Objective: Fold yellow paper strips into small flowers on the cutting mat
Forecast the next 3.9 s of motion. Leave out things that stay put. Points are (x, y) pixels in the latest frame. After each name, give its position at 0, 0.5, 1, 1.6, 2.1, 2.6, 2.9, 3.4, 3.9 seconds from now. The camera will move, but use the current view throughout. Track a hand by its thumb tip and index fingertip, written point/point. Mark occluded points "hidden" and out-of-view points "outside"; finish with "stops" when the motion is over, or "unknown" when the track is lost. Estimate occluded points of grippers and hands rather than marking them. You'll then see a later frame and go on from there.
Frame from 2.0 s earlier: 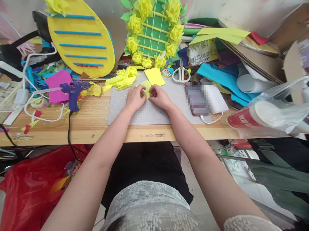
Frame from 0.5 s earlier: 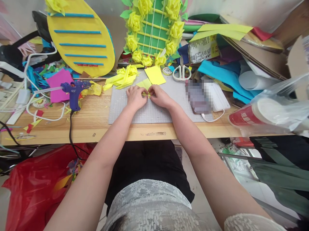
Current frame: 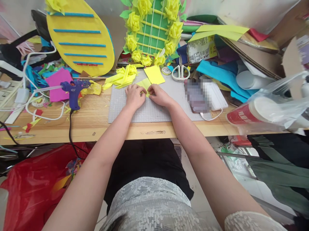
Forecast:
left hand: (142, 94)/(146, 94) (149, 95)/(149, 94) (148, 95)/(149, 91) (141, 98)/(148, 94) (138, 96)/(141, 85) (135, 96)/(140, 90) (148, 98)/(146, 95) (137, 97)/(141, 92) (135, 98)/(141, 88)
right hand: (151, 97)/(149, 92) (154, 93)/(152, 87) (152, 92)/(155, 84) (155, 85)/(156, 80) (152, 86)/(155, 78) (159, 81)/(159, 75) (160, 81)/(160, 74) (141, 99)/(141, 94) (149, 92)/(142, 93)

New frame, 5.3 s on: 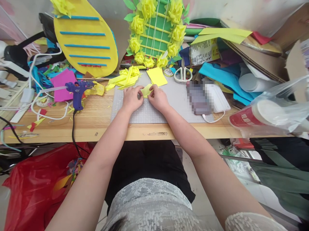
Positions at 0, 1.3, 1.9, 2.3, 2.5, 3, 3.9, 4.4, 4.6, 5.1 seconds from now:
left hand: (141, 97)/(145, 89) (145, 97)/(145, 96) (145, 97)/(145, 96) (138, 94)/(143, 87) (140, 93)/(144, 89) (140, 97)/(146, 91) (142, 95)/(145, 93) (142, 94)/(143, 87) (141, 94)/(142, 88) (140, 95)/(142, 91)
right hand: (150, 96)/(148, 92) (149, 97)/(148, 95) (151, 99)/(149, 95) (152, 98)/(149, 95) (159, 91)/(155, 86) (155, 96)/(149, 89) (148, 98)/(146, 92) (146, 96)/(145, 92) (145, 98)/(145, 92) (146, 95)/(145, 92)

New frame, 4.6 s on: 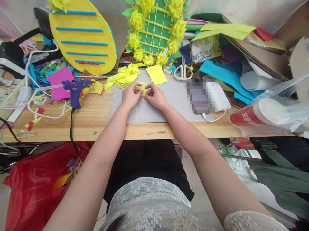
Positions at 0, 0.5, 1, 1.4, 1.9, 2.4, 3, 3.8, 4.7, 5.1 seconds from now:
left hand: (141, 92)/(141, 87) (139, 93)/(141, 90) (139, 94)/(141, 90) (140, 94)/(142, 94) (140, 94)/(142, 94) (139, 94)/(142, 93) (140, 95)/(141, 90) (138, 95)/(140, 95) (132, 94)/(138, 88) (135, 94)/(139, 86)

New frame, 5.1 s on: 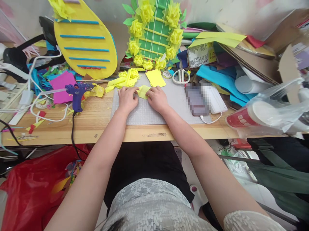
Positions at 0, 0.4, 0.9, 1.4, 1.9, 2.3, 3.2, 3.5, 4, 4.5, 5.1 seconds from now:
small folded yellow paper: (143, 92) (144, 92) (144, 92) (144, 92) (144, 92) (144, 92) (145, 91) (145, 91) (145, 92) (145, 93) (146, 98)
left hand: (135, 97)/(139, 90) (139, 96)/(141, 90) (140, 96)/(141, 98) (140, 94)/(138, 96) (140, 94)/(138, 95) (140, 94)/(139, 94) (143, 94)/(142, 94) (143, 95)/(142, 94) (139, 95)/(138, 89) (139, 95)/(138, 83) (139, 93)/(139, 80)
right hand: (149, 96)/(145, 97) (150, 99)/(145, 96) (151, 97)/(148, 93) (150, 95)/(149, 91) (150, 95)/(148, 93) (149, 94)/(148, 93) (149, 94)/(149, 93) (149, 95)/(149, 93) (152, 94)/(154, 89) (152, 94)/(152, 87) (151, 96)/(148, 90)

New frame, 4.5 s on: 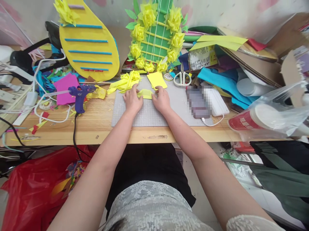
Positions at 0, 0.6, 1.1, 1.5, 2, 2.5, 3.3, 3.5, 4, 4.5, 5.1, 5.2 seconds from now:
left hand: (140, 97)/(139, 85) (140, 95)/(141, 82) (142, 90)/(138, 81) (141, 89)/(142, 83) (139, 100)/(144, 92) (142, 96)/(142, 91) (140, 97)/(142, 91) (141, 97)/(145, 98) (143, 97)/(145, 97) (142, 97)/(144, 97) (147, 97)/(145, 97) (145, 97)/(145, 97)
right hand: (153, 95)/(153, 89) (152, 97)/(150, 92) (154, 89)/(152, 85) (152, 94)/(149, 93) (153, 99)/(150, 98) (152, 96)/(152, 93) (153, 97)/(152, 95) stops

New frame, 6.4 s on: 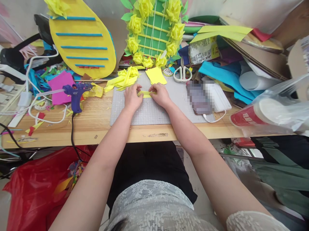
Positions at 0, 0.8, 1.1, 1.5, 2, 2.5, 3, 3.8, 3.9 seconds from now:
left hand: (141, 94)/(142, 88) (145, 98)/(146, 93) (144, 97)/(145, 95) (146, 93)/(143, 90) (146, 91)/(143, 90) (146, 93)/(142, 90) (146, 93)/(142, 90) (147, 91)/(145, 90) (147, 90)/(146, 91)
right hand: (153, 95)/(149, 92) (151, 97)/(148, 92) (150, 96)/(147, 91) (150, 91)/(152, 83) (150, 90)/(152, 84) (149, 89)/(152, 83) (152, 87)/(158, 83) (150, 88)/(155, 83) (149, 88)/(153, 83)

